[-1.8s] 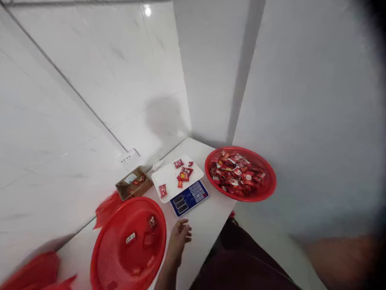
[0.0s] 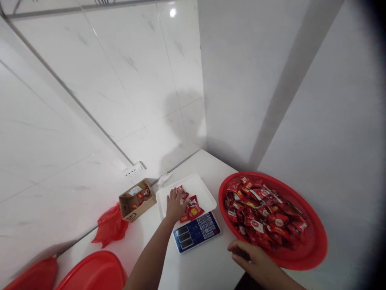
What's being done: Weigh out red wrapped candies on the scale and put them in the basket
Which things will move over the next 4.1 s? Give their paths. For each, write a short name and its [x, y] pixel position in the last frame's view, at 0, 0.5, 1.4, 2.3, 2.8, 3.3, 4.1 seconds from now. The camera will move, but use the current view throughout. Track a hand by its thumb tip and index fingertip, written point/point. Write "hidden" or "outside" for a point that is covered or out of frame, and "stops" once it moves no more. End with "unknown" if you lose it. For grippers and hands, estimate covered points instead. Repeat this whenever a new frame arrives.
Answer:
red plastic mesh basket: [93, 275] [93, 275] outside outside outside outside outside
large red and yellow candy packet: [194, 210] [193, 200] [193, 200] [193, 200] [193, 200] [193, 200] [146, 250]
small dark red candy: [194, 184] [186, 181] stops
left hand: [188, 201]/[182, 190] [182, 210]/[174, 197] outside/[121, 281] outside/[177, 289] [192, 277]/[195, 287] [195, 283]/[197, 283] outside/[169, 281]
right hand: [231, 254]/[228, 253] [230, 275]/[226, 271] outside [221, 280]/[217, 277] [208, 219]/[205, 217] [194, 208]/[198, 214] [164, 243]/[162, 236]

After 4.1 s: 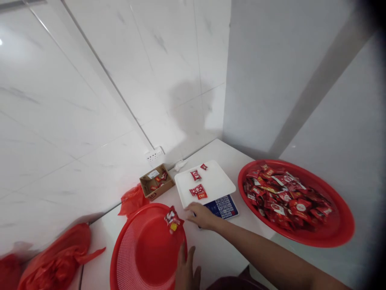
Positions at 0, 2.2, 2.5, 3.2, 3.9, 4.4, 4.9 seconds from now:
large red and yellow candy packet: [173, 220] hidden hidden hidden [163, 249] stops
handful of red wrapped candies: hidden hidden [274, 205] [281, 205] [201, 229] [192, 239] [192, 239]
red candy with white end: hidden hidden hidden hidden hidden [208, 205] [210, 179]
right hand: [189, 216]/[186, 210] [249, 202]/[249, 187] [272, 214]/[273, 198] [272, 196]/[276, 193] [203, 224]/[195, 217] [203, 207]/[201, 211] [209, 210]/[209, 210]

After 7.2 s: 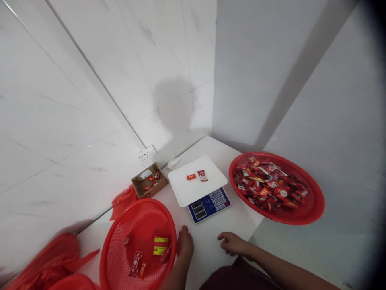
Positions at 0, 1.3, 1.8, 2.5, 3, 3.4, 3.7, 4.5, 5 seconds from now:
handful of red wrapped candies: hidden hidden hidden [201, 249] [196, 256] [200, 248] stops
red and white candy packet: hidden hidden [273, 183] [227, 183] [202, 182] stops
right hand: [219, 247]/[217, 242] [266, 180]/[265, 171] [280, 182]/[276, 179] [231, 181]/[233, 177] [229, 174]/[230, 174] [282, 185]/[280, 186] [275, 191]/[273, 183] [255, 191]/[251, 188] [214, 185]/[215, 189]

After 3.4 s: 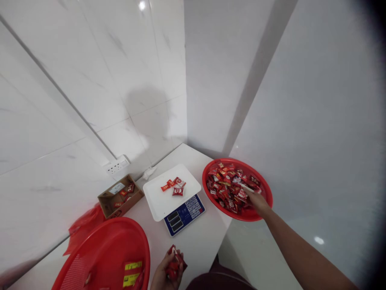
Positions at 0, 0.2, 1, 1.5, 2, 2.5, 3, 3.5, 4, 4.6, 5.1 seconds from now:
handful of red wrapped candies: [175, 266] [174, 267] [176, 265] [175, 268] [171, 277] [173, 269] [173, 264] [168, 263] [172, 264] [179, 265] [193, 249]
small orange-red candy: hidden hidden hidden [187, 203] [160, 198] stops
left hand: [174, 253]/[171, 248] [174, 253]/[172, 248] [175, 252]/[173, 248] [174, 259]/[171, 254] [170, 264]/[168, 260] [171, 259]/[169, 254] [170, 252]/[170, 247] [161, 251]/[164, 251] [176, 262]/[176, 253] [174, 259]/[176, 262] [189, 251]/[189, 249]
right hand: [243, 187]/[242, 188] [239, 193]/[237, 186] [224, 195]/[221, 193] [188, 194]/[189, 198] [188, 188]/[190, 184] [183, 212]/[182, 206] [178, 256]/[177, 253] [172, 228]/[171, 221] [179, 267]/[174, 264] [177, 258]/[178, 258] [211, 209]/[212, 212]

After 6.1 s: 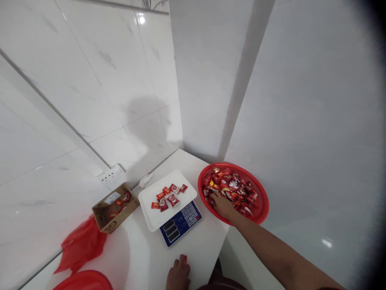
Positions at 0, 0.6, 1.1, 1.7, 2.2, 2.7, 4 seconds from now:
red plastic mesh basket: [83, 283] [83, 283] [83, 283] [83, 283] [83, 283] hidden outside
handful of red wrapped candies: [183, 259] [172, 274] [170, 284] [174, 280] [182, 258] hidden hidden
left hand: [184, 284]/[191, 271] [173, 273]/[175, 280] [177, 280]/[170, 288] [178, 277]/[175, 278] [185, 274]/[179, 257] unknown
right hand: [214, 205]/[209, 196] [228, 192]/[223, 187] [214, 200]/[214, 203] [179, 229]/[178, 224] [183, 257]/[180, 253] [214, 198]/[212, 190] [207, 198]/[209, 185]

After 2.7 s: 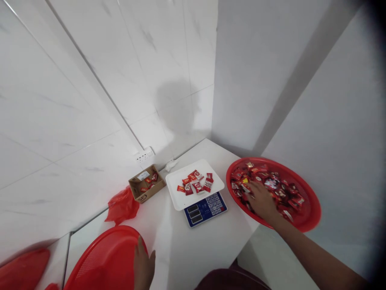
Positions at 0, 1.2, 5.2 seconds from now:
right hand: [245, 192]/[244, 183] [239, 191]/[242, 177] [167, 222]/[162, 218]

